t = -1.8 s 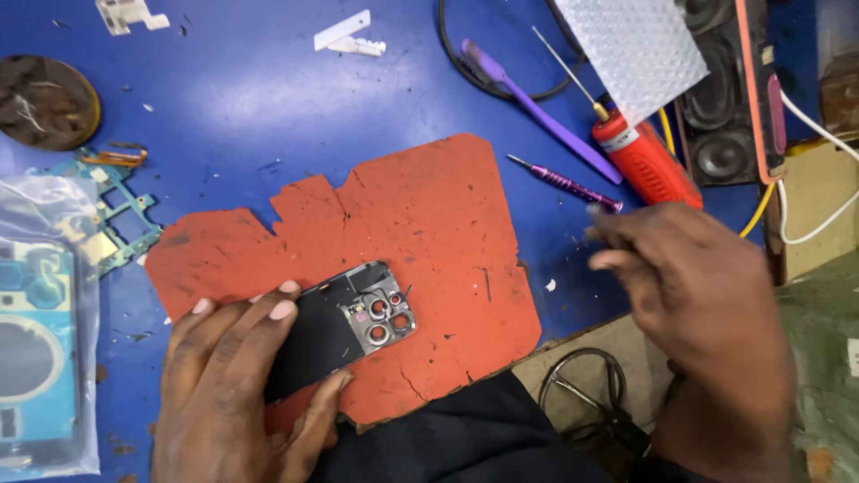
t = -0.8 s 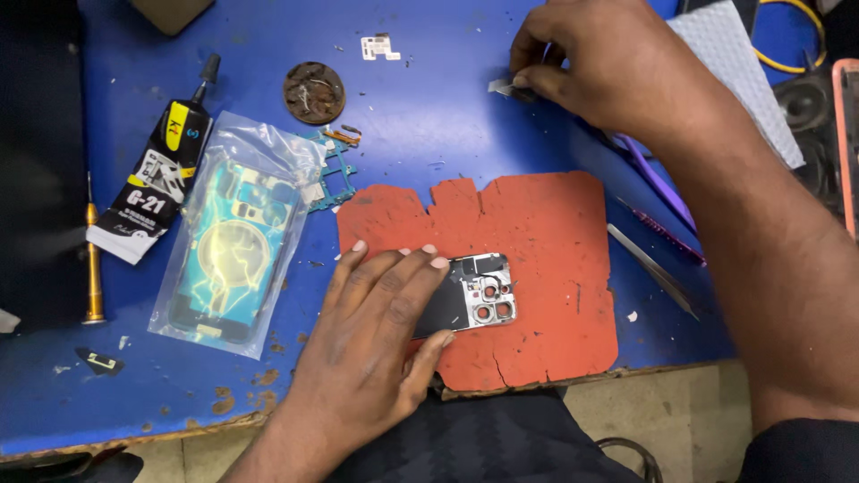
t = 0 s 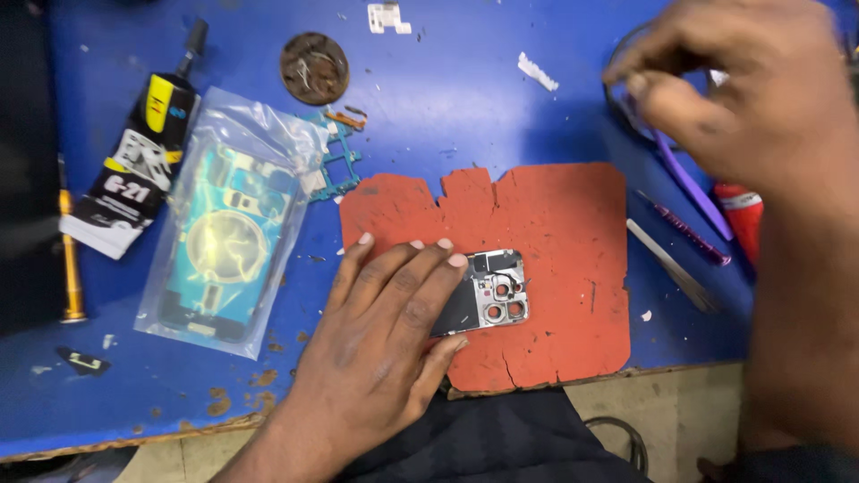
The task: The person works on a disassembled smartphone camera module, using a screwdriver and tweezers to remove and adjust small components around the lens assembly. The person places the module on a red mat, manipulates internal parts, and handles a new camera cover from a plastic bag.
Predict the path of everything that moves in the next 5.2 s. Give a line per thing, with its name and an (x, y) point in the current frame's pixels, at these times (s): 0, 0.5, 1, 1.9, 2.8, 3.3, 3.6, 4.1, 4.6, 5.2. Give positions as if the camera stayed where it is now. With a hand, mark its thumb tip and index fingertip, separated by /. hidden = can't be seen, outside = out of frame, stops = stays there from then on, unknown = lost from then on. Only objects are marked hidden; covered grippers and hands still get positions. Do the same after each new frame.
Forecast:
thin silver razor blade piece: (538, 205) (551, 328) (530, 320) (496, 307) (500, 307) (502, 306) (504, 306) (506, 305) (505, 307) (528, 323)
right hand: (634, 84)/(626, 66) (561, 316)/(568, 303) (516, 314)/(513, 294) (523, 322)/(508, 306) (509, 318)/(504, 290) (520, 316)/(498, 307) (520, 313)/(500, 306) (525, 317)/(502, 301) (512, 308)/(500, 305) (524, 327)/(515, 303)

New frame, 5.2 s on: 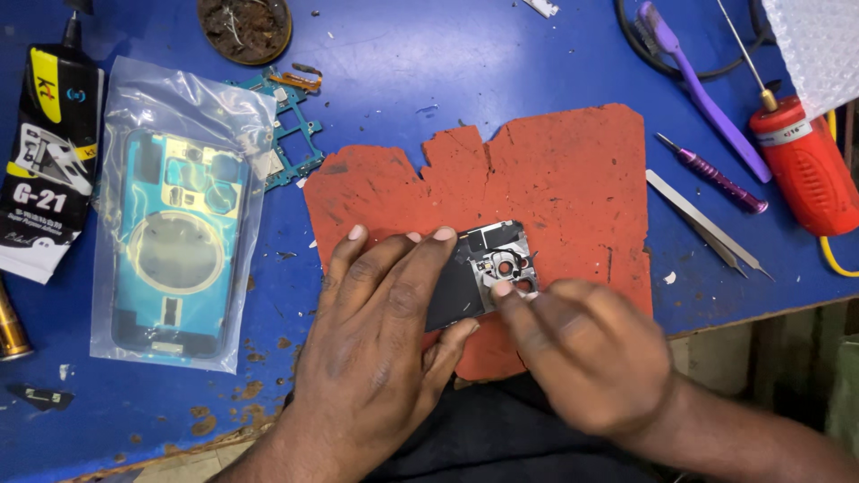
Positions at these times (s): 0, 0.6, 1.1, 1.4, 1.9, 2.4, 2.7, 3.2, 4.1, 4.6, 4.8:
black phone inner cover with camera lens frame: (460, 276) (458, 283) (507, 292) (504, 285) (492, 292) (490, 286) (486, 286) (484, 282) stops
thin silver razor blade piece: (531, 304) (557, 319) (533, 266) (523, 250) (509, 265) (498, 262) (494, 262) (494, 260) hidden hidden hidden
left hand: (470, 328)/(441, 233) (472, 329)/(454, 256) (500, 322)/(426, 183) (496, 310)/(466, 197) (461, 268)/(466, 259) (462, 269)/(456, 230) (462, 269)/(456, 229) (461, 266)/(455, 231) (461, 265)/(453, 247) (460, 267)/(453, 243) (458, 265)/(450, 240)
right hand: (527, 308)/(515, 286) (569, 311)/(575, 301) (554, 274)/(555, 260) (546, 257)/(550, 240) (530, 266)/(536, 248) (525, 272)/(525, 241) (523, 275)/(521, 245) (520, 277)/(524, 249) (519, 273)/(516, 242) (522, 273)/(513, 247) (515, 274)/(521, 252)

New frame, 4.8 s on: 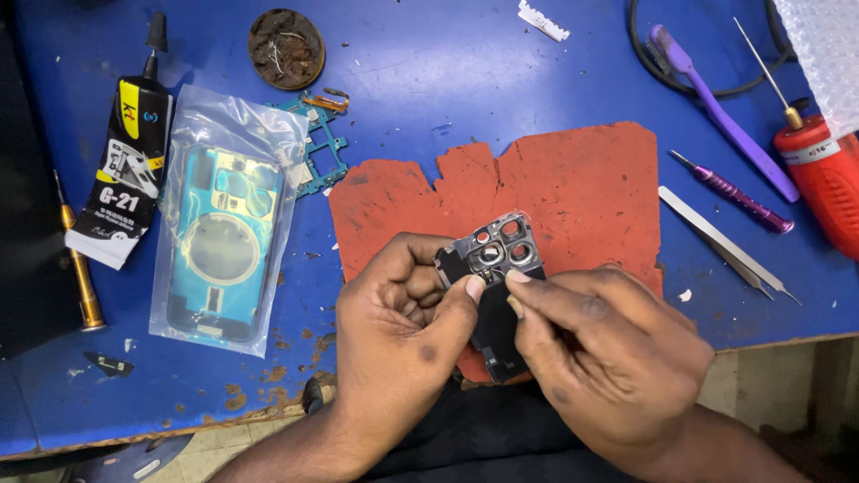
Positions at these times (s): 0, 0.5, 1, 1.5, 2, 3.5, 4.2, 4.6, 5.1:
black phone inner cover with camera lens frame: (494, 295) (495, 295) (489, 289) (493, 297) (501, 307) stops
thin silver razor blade piece: hidden hidden hidden hidden (507, 283) (511, 284) (514, 285) (532, 282) (508, 288)
left hand: (474, 280)/(469, 257) (474, 282)/(468, 258) (473, 284)/(466, 265) (476, 285)/(470, 266) (478, 292)/(474, 272) (477, 291)/(474, 268) (482, 293)/(479, 279) (480, 294)/(480, 277) (477, 291)/(478, 265)
right hand: (527, 293)/(531, 271) (520, 294)/(528, 274) (506, 302)/(507, 284) (519, 296)/(520, 268) (536, 291)/(522, 271) (539, 293)/(527, 270) (546, 292)/(529, 272) (554, 286)/(546, 264) (538, 299)/(534, 271)

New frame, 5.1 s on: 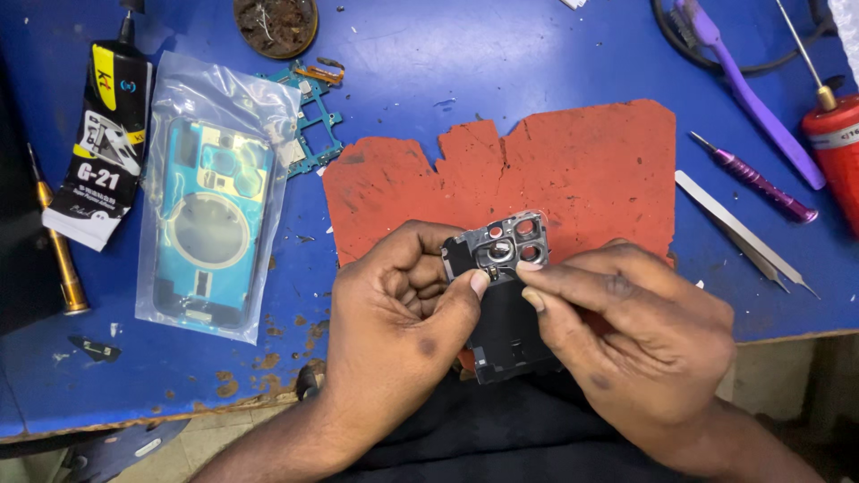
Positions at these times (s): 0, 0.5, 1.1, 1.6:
thin silver razor blade piece: (511, 275) (511, 276) (553, 259) (625, 287)
right hand: (543, 287)/(539, 258) (546, 284)/(540, 257) (561, 278)/(555, 243) (639, 281)/(639, 249)

